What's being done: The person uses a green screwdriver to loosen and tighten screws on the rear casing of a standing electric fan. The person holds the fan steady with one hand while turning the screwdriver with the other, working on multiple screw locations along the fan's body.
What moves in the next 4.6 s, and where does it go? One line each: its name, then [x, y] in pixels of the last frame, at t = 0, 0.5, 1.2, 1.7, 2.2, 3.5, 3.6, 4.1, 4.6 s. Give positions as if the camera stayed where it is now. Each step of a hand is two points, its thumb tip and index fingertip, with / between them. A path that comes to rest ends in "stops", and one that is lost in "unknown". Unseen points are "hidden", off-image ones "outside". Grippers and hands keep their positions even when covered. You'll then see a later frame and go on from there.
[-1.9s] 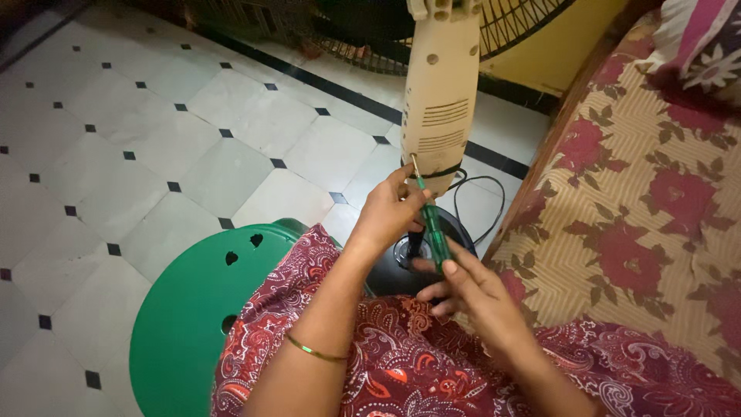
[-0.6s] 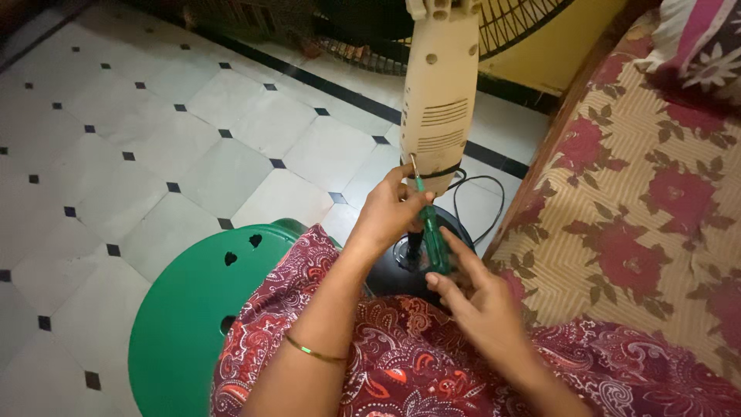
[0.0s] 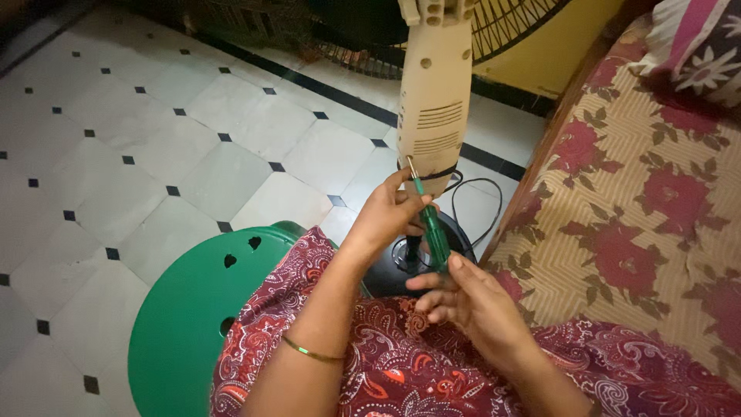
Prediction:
left hand: [427, 197]/[419, 171] [430, 197]/[417, 168] [438, 202]/[414, 168] [440, 209]/[420, 165] [434, 207]/[426, 168] [441, 201]/[413, 169] [437, 197]/[412, 168] [441, 205]/[422, 162] [436, 194]/[416, 170]
right hand: [459, 257]/[431, 263] [442, 268]/[448, 229] [443, 269]/[444, 234] [437, 277]/[434, 245] [448, 265]/[427, 252] [439, 274]/[444, 232] stops

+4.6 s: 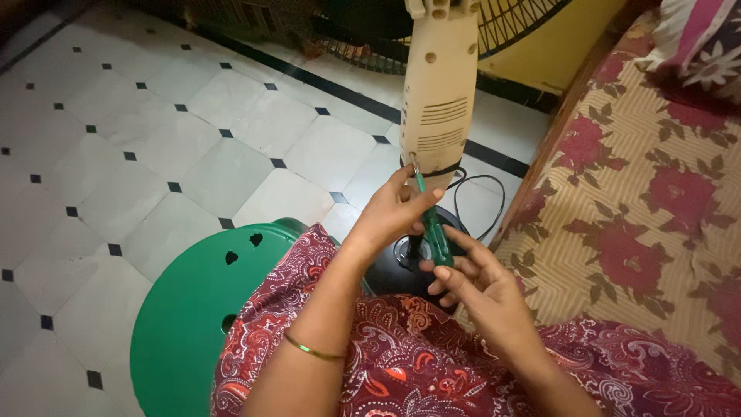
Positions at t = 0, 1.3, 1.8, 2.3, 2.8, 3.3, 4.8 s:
left hand: [439, 192]/[418, 167] [444, 206]/[429, 177] [432, 200]/[434, 180] [441, 197]/[421, 172] [428, 202]/[426, 174] [444, 208]/[431, 176] [445, 206]/[434, 187]

